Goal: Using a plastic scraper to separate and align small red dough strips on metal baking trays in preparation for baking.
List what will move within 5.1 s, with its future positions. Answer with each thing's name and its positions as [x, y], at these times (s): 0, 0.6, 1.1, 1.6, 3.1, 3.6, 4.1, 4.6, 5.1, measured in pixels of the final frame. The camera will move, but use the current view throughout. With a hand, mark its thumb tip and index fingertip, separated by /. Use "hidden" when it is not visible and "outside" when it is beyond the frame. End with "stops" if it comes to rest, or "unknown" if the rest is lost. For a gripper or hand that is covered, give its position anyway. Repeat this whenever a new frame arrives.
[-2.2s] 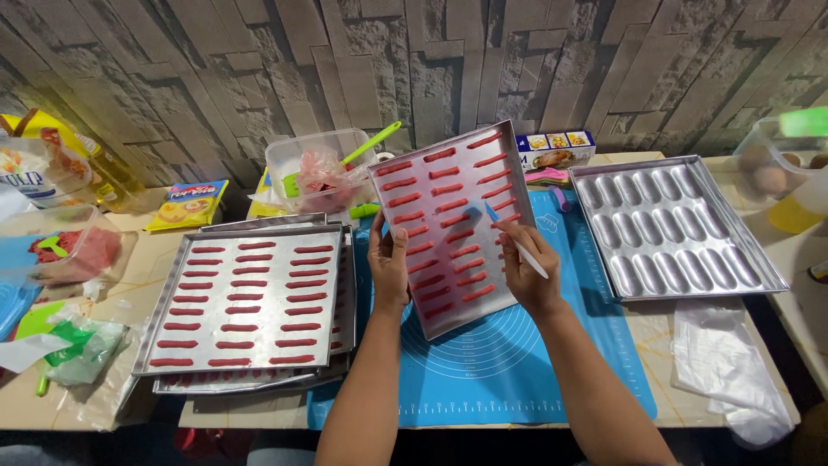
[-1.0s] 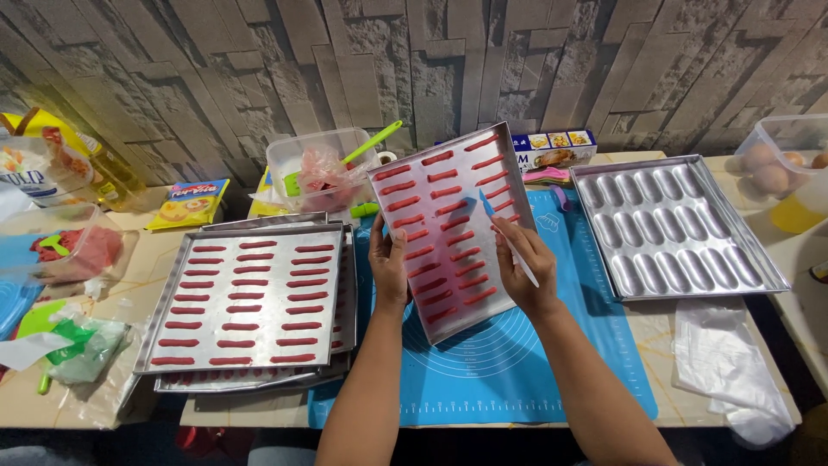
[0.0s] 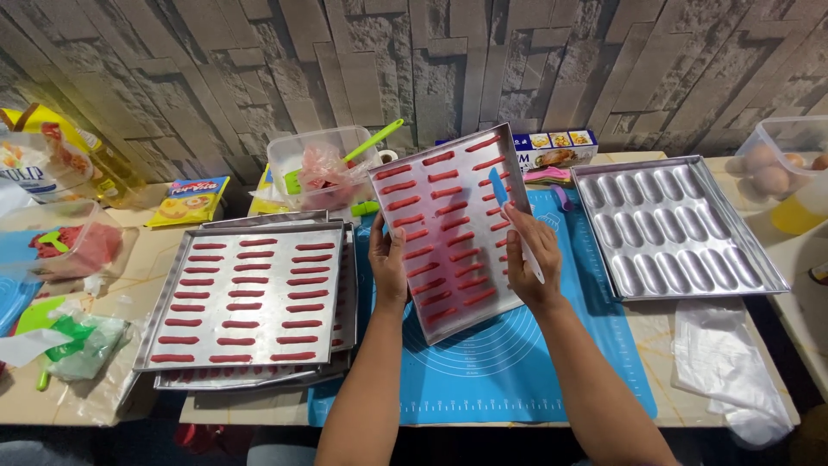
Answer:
blue spatula scraper with translucent handle: [516, 224] [507, 227] [542, 213] [554, 170] [557, 148] [553, 150] [515, 159] [531, 155] [545, 149]
right hand: [511, 232]/[503, 208] [503, 234]/[495, 214] [539, 217]/[529, 196] [553, 164]/[532, 167] [556, 142]/[539, 151] [551, 144]/[537, 155] [512, 155]/[499, 154] [524, 151]/[510, 148] [541, 144]/[526, 146]

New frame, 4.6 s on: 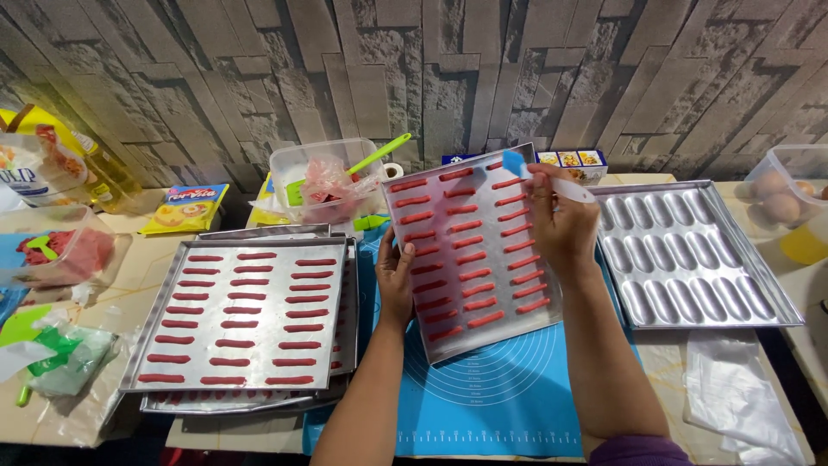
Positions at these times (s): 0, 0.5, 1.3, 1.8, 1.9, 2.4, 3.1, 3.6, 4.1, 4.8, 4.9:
metal baking tray with red dough strips: [471, 251] [472, 251] [453, 236] [454, 236] [454, 236] [457, 235] stops
blue spatula scraper with translucent handle: [549, 179] [562, 173] [485, 277] [475, 285] [482, 283] [481, 280] [483, 280] [480, 281] [491, 285] [461, 302] [473, 291]
left hand: [407, 245]/[397, 219] [406, 245]/[396, 221] [388, 237]/[378, 220] [388, 236]/[380, 219] [387, 236]/[380, 218] [389, 237]/[382, 218] stops
right hand: [541, 175]/[526, 170] [558, 167]/[541, 168] [488, 273]/[472, 276] [472, 282]/[462, 283] [480, 278]/[470, 278] [478, 280]/[466, 275] [475, 281]/[463, 270] [474, 283]/[460, 271] [492, 284]/[470, 279] [458, 301]/[449, 302] [477, 287]/[463, 290]

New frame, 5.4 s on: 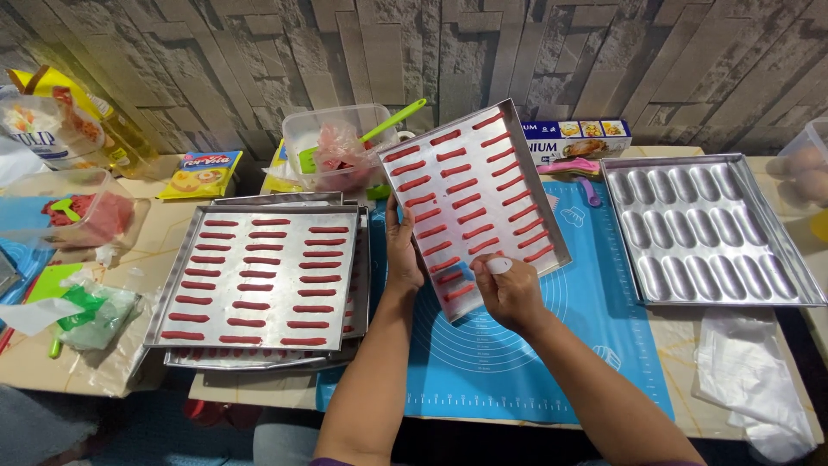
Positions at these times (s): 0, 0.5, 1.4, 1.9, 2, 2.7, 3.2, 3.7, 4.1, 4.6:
metal baking tray with red dough strips: [471, 207] [459, 203] [457, 205] [483, 207] [487, 208] [494, 214] stops
blue spatula scraper with translucent handle: [484, 267] [485, 262] [503, 252] [501, 248] [507, 248] [491, 251] [492, 255] [504, 244] [499, 248] [511, 246]
left hand: [402, 209]/[397, 190] [392, 207]/[388, 190] [386, 207]/[385, 191] [413, 214]/[407, 192] [417, 217]/[411, 195] [423, 218]/[417, 194] stops
right hand: [474, 264]/[474, 269] [481, 253]/[474, 260] [504, 247]/[487, 248] [495, 251]/[481, 241] [502, 249]/[486, 237] [490, 254]/[480, 247] [488, 256]/[478, 252] [496, 240]/[486, 237] [488, 247]/[480, 248] [499, 244]/[493, 238]

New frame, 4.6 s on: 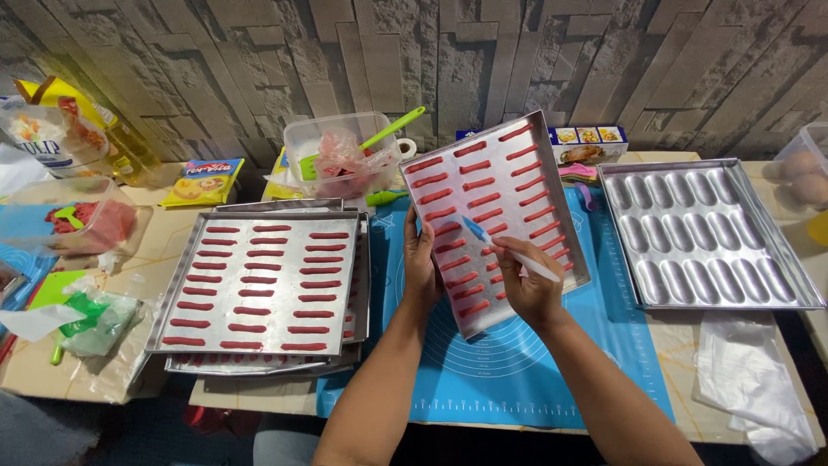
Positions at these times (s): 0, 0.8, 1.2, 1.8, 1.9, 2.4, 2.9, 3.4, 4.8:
metal baking tray with red dough strips: [493, 221] [484, 231] [510, 229] [592, 241] [606, 235] [657, 223] stops
metal baking tray with red dough strips: [257, 281] [257, 281] [257, 281] [257, 281] [257, 281] [257, 281] [257, 281] [263, 291] [322, 203]
blue spatula scraper with translucent handle: [510, 250] [569, 216] [669, 206] [807, 216] [821, 219] [825, 228] [717, 197] [549, 228] [595, 215]
left hand: [422, 223]/[417, 198] [413, 221]/[411, 208] [427, 217]/[427, 206] [505, 220]/[497, 212] [529, 208]/[517, 201] [591, 186]/[583, 180] [530, 189]/[513, 145] [192, 278]/[185, 265] [195, 214]/[214, 217]
right hand: [498, 248]/[492, 242] [570, 211]/[559, 210] [691, 202]/[668, 199] [821, 220]/[809, 226] [827, 227]/[816, 225] [822, 234]/[819, 219] [736, 201]/[730, 203] [562, 215]/[542, 221] [618, 210]/[604, 209]

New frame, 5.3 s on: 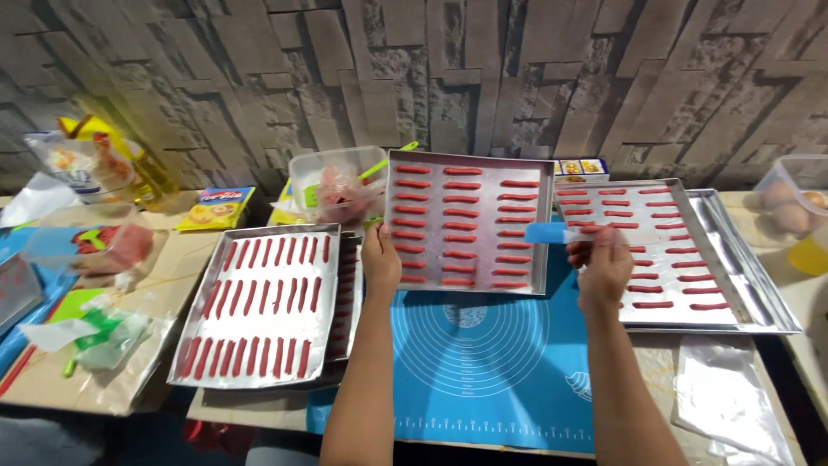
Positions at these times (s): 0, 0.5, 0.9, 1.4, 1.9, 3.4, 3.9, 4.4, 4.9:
blue spatula scraper with translucent handle: [573, 234] [562, 239] [558, 241] [561, 236] [571, 233] [562, 239] stops
left hand: [382, 225]/[387, 224] [374, 237]/[376, 230] stops
right hand: [611, 227]/[581, 231] [567, 237]/[555, 239] [561, 238]/[549, 243] [572, 234]/[556, 236] [583, 229]/[564, 231] [578, 229]/[558, 236] [569, 232]/[554, 239] [554, 238]/[541, 247] [560, 235]/[546, 245]

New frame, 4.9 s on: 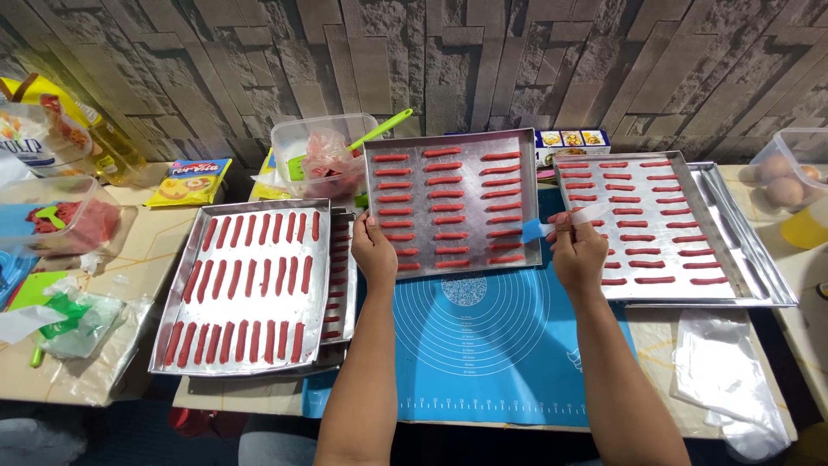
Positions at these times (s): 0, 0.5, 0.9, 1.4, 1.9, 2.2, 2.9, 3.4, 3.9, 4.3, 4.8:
blue spatula scraper with translucent handle: [564, 221] [563, 223] [557, 224] [557, 226] [561, 225] [555, 228] [560, 227] [556, 237] stops
right hand: [567, 213]/[551, 223] [572, 211]/[556, 222] [541, 221]/[541, 228] [551, 218]/[549, 226] [566, 215]/[552, 225] [554, 216]/[548, 231] [556, 216]/[553, 231] [545, 230]/[543, 236] [559, 239]/[551, 244] [553, 240]/[544, 243] [552, 240]/[543, 242]

